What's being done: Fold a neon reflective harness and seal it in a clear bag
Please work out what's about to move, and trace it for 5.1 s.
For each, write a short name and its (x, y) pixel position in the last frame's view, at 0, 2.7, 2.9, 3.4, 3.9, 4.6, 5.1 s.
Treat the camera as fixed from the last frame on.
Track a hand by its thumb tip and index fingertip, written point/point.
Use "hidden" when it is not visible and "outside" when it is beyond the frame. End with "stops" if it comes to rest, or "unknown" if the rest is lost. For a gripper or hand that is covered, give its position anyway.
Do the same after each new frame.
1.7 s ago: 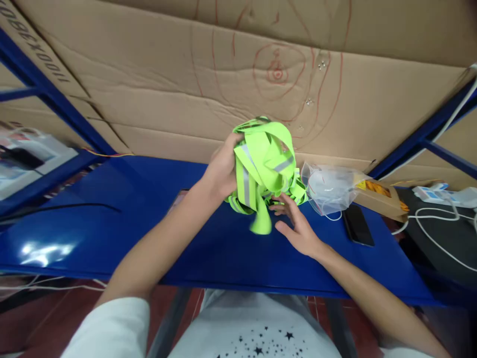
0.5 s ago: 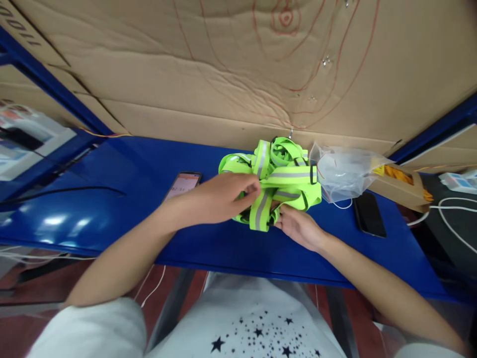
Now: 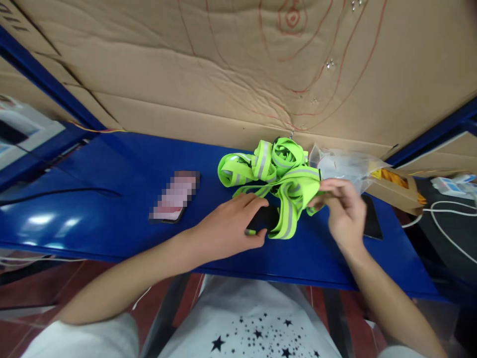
neon green reflective harness: (289, 199) hidden hidden hidden (290, 251) (284, 241) (276, 225)

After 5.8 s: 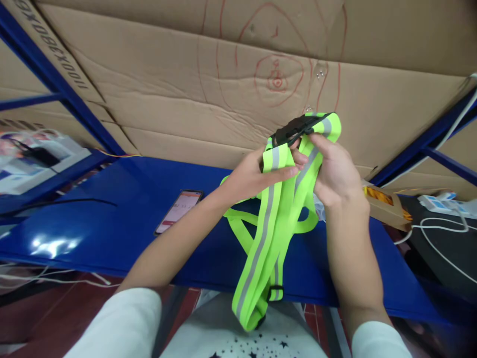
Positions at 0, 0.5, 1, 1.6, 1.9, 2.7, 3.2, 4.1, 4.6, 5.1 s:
neon green reflective harness: (279, 209) (277, 199) (269, 204) (272, 201) (269, 202) (277, 196) (265, 210) (264, 203) (266, 200) (273, 180)
left hand: (304, 173)/(299, 158) (292, 173)/(291, 164) (291, 187)/(296, 167) (294, 198)/(297, 182) (292, 193)/(293, 178) (286, 212)/(295, 207) (289, 200)/(291, 194) (293, 206)/(300, 202) (294, 201)/(301, 199) (282, 206)/(288, 203)
right hand: (301, 123)/(296, 145) (285, 157)/(271, 165) (279, 177)/(276, 149) (283, 145)/(288, 139) (278, 156)/(272, 159) (291, 145)/(281, 157) (258, 183)/(260, 175) (263, 178)/(267, 177) (265, 176)/(269, 160) (279, 151)/(279, 164)

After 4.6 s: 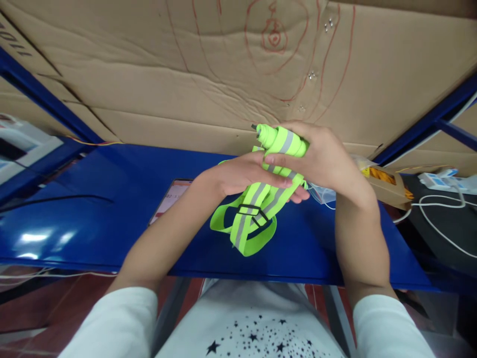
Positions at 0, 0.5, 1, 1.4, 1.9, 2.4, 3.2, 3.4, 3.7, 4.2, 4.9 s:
neon green reflective harness: (267, 187) (274, 163) (257, 183) (270, 171) (283, 163) (284, 159) (274, 164) (274, 167) (267, 164) (287, 159) (294, 167)
left hand: (301, 187)/(308, 184) (285, 192)/(292, 189) (285, 180)/(290, 178) (287, 178)/(294, 167) (290, 191)/(301, 175) (287, 199)/(295, 180) (291, 195)/(293, 180) (295, 192)/(295, 181) (289, 177)/(283, 174) (294, 192)/(288, 191) (282, 219)/(291, 205)
right hand: (265, 159)/(268, 139) (282, 126)/(281, 144) (260, 154)/(259, 150) (264, 142)/(266, 124) (278, 128)/(282, 119) (288, 117)/(281, 138) (266, 182)/(260, 129) (268, 178)/(259, 139) (263, 162)/(263, 143) (306, 136)/(290, 141) (276, 149)/(294, 152)

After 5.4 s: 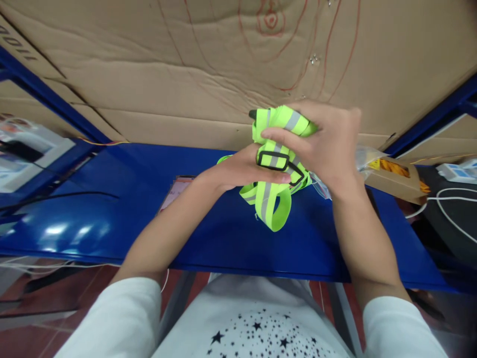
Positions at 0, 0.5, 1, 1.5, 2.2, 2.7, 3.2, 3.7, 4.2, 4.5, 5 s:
neon green reflective harness: (277, 159) (282, 165) (262, 155) (275, 158) (281, 136) (284, 131) (281, 116) (283, 122) (277, 127) (274, 130) (272, 142)
left hand: (297, 182)/(297, 164) (291, 204)/(297, 190) (287, 181)/(285, 167) (289, 176)/(292, 166) (290, 168)/(273, 70) (295, 172)/(306, 164) (287, 163)/(275, 168) (283, 167)/(287, 162) (298, 168)/(308, 112) (287, 156)/(273, 92) (280, 168)/(274, 95)
right hand: (264, 138)/(273, 129) (273, 116)/(273, 134) (262, 138)/(258, 139) (258, 148)/(263, 126) (276, 120)/(276, 118) (283, 109)/(277, 115) (290, 96)/(284, 106) (289, 101)/(278, 114) unknown

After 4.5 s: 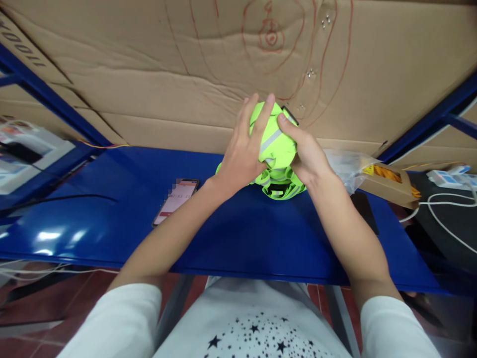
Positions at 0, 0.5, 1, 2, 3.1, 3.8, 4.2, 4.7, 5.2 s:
neon green reflective harness: (274, 137) (273, 148) (257, 179) (262, 193) (271, 200) (276, 215) (261, 193) stops
clear plastic bag: (344, 168) (344, 168) (344, 168) (344, 168) (336, 166) (341, 166) (304, 170) (303, 174) (302, 174)
left hand: (286, 161)/(274, 103) (280, 173)/(275, 105) (265, 179)/(254, 160) (262, 188)/(264, 179) (275, 214)/(274, 185) (280, 225)/(276, 197) (268, 197)/(257, 175) (269, 199)/(259, 177) (272, 201)/(259, 181)
right hand: (275, 114)/(263, 123) (267, 148)/(276, 134) (276, 176)/(272, 174) (272, 203)/(276, 203) (326, 161)/(335, 161) (351, 167)/(346, 162) (293, 186)/(296, 181) (291, 184)/(294, 184) (288, 186)/(291, 187)

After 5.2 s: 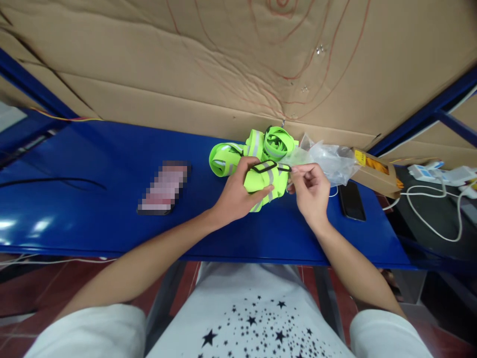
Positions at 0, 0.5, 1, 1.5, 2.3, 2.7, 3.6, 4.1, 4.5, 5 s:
neon green reflective harness: (265, 181) (272, 181) (262, 174) (261, 174) (257, 180) (258, 176) (266, 169) (271, 168) (273, 174) (286, 180)
clear plastic bag: (307, 159) (296, 159) (283, 153) (308, 132) (254, 140) (253, 132) (249, 131) (250, 131) (242, 150) (256, 175)
left hand: (273, 187)/(260, 165) (258, 192)/(269, 174) (263, 181)/(259, 161) (270, 177)/(261, 156) (268, 173)/(257, 160) (261, 164)/(263, 162) (268, 168)/(265, 153) (263, 164)/(265, 155) (273, 182)/(268, 165) (277, 242)/(287, 206)
right hand: (290, 171)/(292, 174) (295, 167)/(296, 175) (275, 186)/(273, 178) (270, 184)/(270, 168) (264, 187)/(266, 178) (264, 187)/(261, 168) (263, 188)/(271, 167) (280, 176)/(281, 157) (285, 173)/(285, 165) (290, 184)/(286, 180)

